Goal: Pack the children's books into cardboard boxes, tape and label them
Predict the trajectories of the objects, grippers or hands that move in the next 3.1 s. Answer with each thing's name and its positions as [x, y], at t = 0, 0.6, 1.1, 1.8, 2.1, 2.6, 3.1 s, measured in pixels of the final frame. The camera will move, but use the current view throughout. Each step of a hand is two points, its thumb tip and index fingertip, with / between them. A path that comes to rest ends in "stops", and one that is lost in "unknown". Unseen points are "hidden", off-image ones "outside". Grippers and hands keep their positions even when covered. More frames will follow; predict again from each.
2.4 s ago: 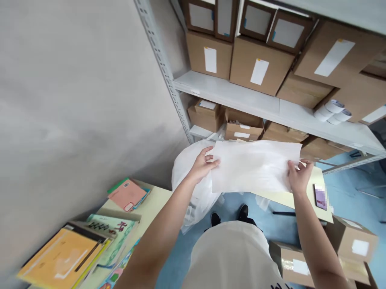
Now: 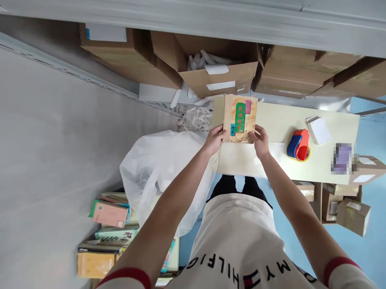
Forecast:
white foam wrapping sheet: [244, 160] [244, 160] [247, 157] [265, 160] [265, 156] [258, 155] [259, 157]
small tan children's book with green title: [240, 119] [268, 158] [267, 157] [282, 162] [267, 154] [257, 154] [257, 156]
left hand: [229, 132]/[231, 127] [257, 168]/[257, 156] [258, 168]/[260, 156] [277, 168]/[277, 160] [261, 162]/[262, 162] [247, 157]/[247, 155] [247, 157]/[247, 154]
right hand: [250, 133]/[251, 126] [276, 168]/[276, 163] unknown

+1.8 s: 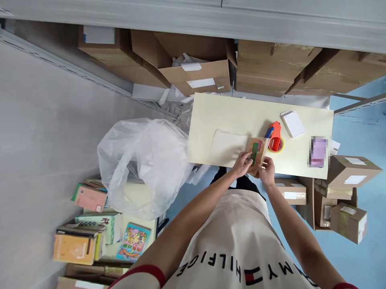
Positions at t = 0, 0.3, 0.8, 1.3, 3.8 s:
white foam wrapping sheet: [230, 149] [230, 144] [230, 146] [230, 148] [203, 111]
small tan children's book with green title: [256, 154] [239, 146] [234, 147] [233, 150] [208, 113]
left hand: [251, 161]/[252, 153] [232, 152]/[235, 153] [224, 150]/[225, 148] [224, 150]/[224, 147] [201, 126]/[199, 121]
right hand: [256, 162]/[260, 160] [229, 163]/[234, 152] [222, 163]/[222, 151] [237, 159]/[243, 154] [217, 134]/[224, 122]

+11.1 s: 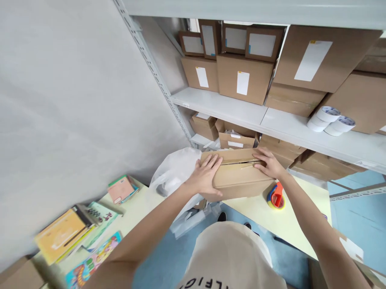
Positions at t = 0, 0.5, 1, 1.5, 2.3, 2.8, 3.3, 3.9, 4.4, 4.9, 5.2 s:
long brown cardboard box: [236, 173] [241, 163] [245, 161] [254, 158] [254, 158] [240, 163] [235, 160] [257, 171] [261, 168] stops
orange and blue tape dispenser: [276, 197] [276, 197] [276, 197] [277, 193] [310, 166] [264, 133] [257, 147] [288, 180] [303, 162] [293, 161] [299, 164]
left hand: [221, 194]/[222, 158] [234, 176]/[226, 153] [261, 193]/[269, 181] [273, 192]/[271, 195] [254, 172]/[241, 147] [225, 161]/[223, 156] [214, 165]/[201, 155] [234, 160]/[233, 143] [244, 164]/[254, 157] [250, 168]/[258, 160] [273, 151]/[274, 153]
right hand: [253, 165]/[251, 155] [237, 172]/[235, 157] [260, 188]/[258, 177] [272, 199]/[275, 194] [312, 176]/[310, 177] [272, 141]/[273, 140] [263, 151]/[263, 149] [298, 191]/[302, 193] [318, 162]/[320, 173] [313, 145]/[299, 158] [310, 156]/[306, 165]

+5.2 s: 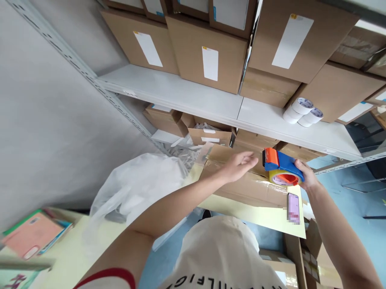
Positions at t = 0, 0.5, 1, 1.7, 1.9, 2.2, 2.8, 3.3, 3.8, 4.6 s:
long brown cardboard box: [242, 178] [242, 178] [242, 178] [242, 177] [245, 178] [249, 180] [249, 176] [242, 169] [236, 168] [223, 161]
orange and blue tape dispenser: [282, 166] [281, 170] [278, 176] [276, 176] [276, 176] [276, 174] [306, 184] [308, 187] [296, 180] [276, 200]
left hand: [257, 160]/[256, 158] [248, 158]/[244, 160] [208, 160]/[203, 162] [208, 157]/[215, 152] unknown
right hand: [294, 160]/[288, 166] [290, 165]/[288, 170] [280, 170]/[283, 175] [279, 170]/[284, 176] [279, 170]/[284, 176] [278, 170]/[284, 176] [310, 182]/[314, 187] [312, 186]/[312, 192] [292, 183]/[302, 183] [274, 214]/[270, 206]

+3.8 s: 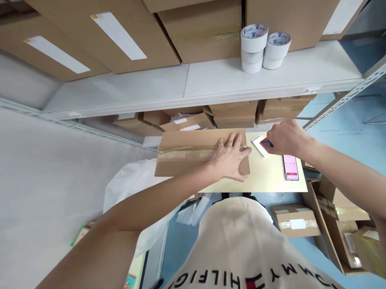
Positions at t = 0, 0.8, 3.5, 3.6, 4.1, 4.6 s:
long brown cardboard box: [202, 153] [192, 148] [213, 173] [204, 179] [207, 191] [204, 183]
orange and blue tape dispenser: [267, 144] [264, 168] hidden hidden hidden hidden
left hand: [245, 179]/[250, 151] [265, 175]/[265, 171] unknown
right hand: [262, 150]/[275, 146] [264, 182]/[261, 175] [264, 170]/[265, 166] [260, 173]/[263, 167] [231, 217]/[246, 180] [208, 167]/[214, 142]

